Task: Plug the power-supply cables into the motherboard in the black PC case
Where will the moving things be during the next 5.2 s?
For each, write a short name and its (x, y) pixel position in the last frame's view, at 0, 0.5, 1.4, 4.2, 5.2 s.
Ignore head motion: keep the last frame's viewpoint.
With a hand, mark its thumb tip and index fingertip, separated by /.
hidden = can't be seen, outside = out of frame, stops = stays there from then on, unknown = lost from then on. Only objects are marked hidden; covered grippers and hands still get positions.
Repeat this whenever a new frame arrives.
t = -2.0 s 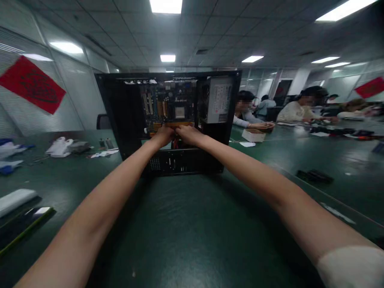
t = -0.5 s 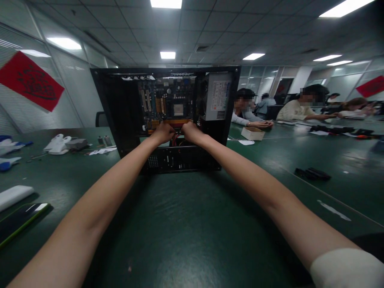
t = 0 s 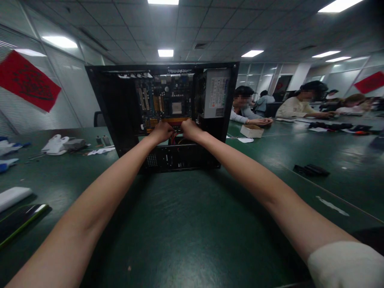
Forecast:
black PC case: (168, 117) (168, 117) (172, 118) hidden (129, 125)
left hand: (171, 133)/(174, 134) (171, 134)/(175, 134) (162, 135)/(157, 148) unknown
right hand: (185, 133)/(182, 131) (186, 132)/(182, 132) (204, 149)/(208, 148) unknown

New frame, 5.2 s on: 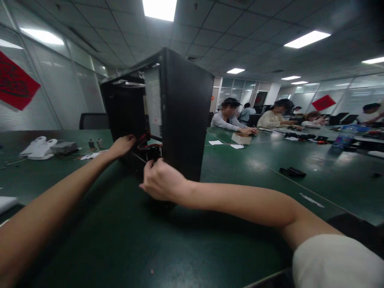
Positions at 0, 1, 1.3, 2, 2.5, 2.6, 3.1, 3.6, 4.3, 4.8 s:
black PC case: (157, 128) (183, 124) (184, 125) (185, 124) (177, 124) stops
multicolored power-supply cable bundle: (148, 147) (148, 147) (148, 147) (148, 147) (181, 141) (180, 141) (192, 130) (201, 121) (196, 122) (191, 128)
right hand: (141, 184)/(148, 172) (204, 148)/(208, 148) (204, 149)/(210, 149) (205, 152)/(212, 151) (188, 144)/(192, 145) (181, 138)/(182, 138) (187, 129)/(188, 128) (195, 126)/(202, 131) (191, 124)/(200, 131) (183, 131)/(189, 133)

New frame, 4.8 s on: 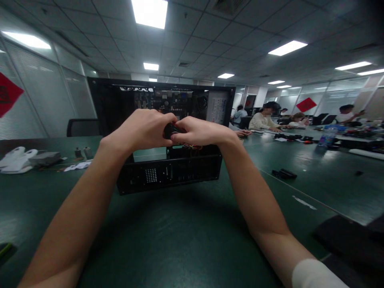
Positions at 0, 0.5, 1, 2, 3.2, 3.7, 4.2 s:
multicolored power-supply cable bundle: (181, 136) (187, 133) (188, 135) (191, 131) (179, 139) (176, 143) (175, 149)
left hand: (172, 139)/(172, 124) (183, 133)/(187, 110) (184, 141)/(189, 112) (180, 129)/(183, 104) (169, 131)/(173, 122) (169, 135)/(173, 135) (170, 145)/(173, 146)
right hand: (173, 139)/(179, 141) (181, 132)/(184, 132) (184, 140)/(186, 140) (179, 127)/(182, 128) (180, 125)/(172, 119) (187, 133)/(182, 133) (184, 146)/(181, 142)

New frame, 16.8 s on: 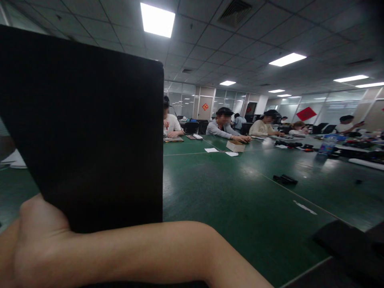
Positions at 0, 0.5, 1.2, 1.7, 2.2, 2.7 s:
black PC case: hidden hidden (172, 144) (179, 139) (177, 141) (178, 143)

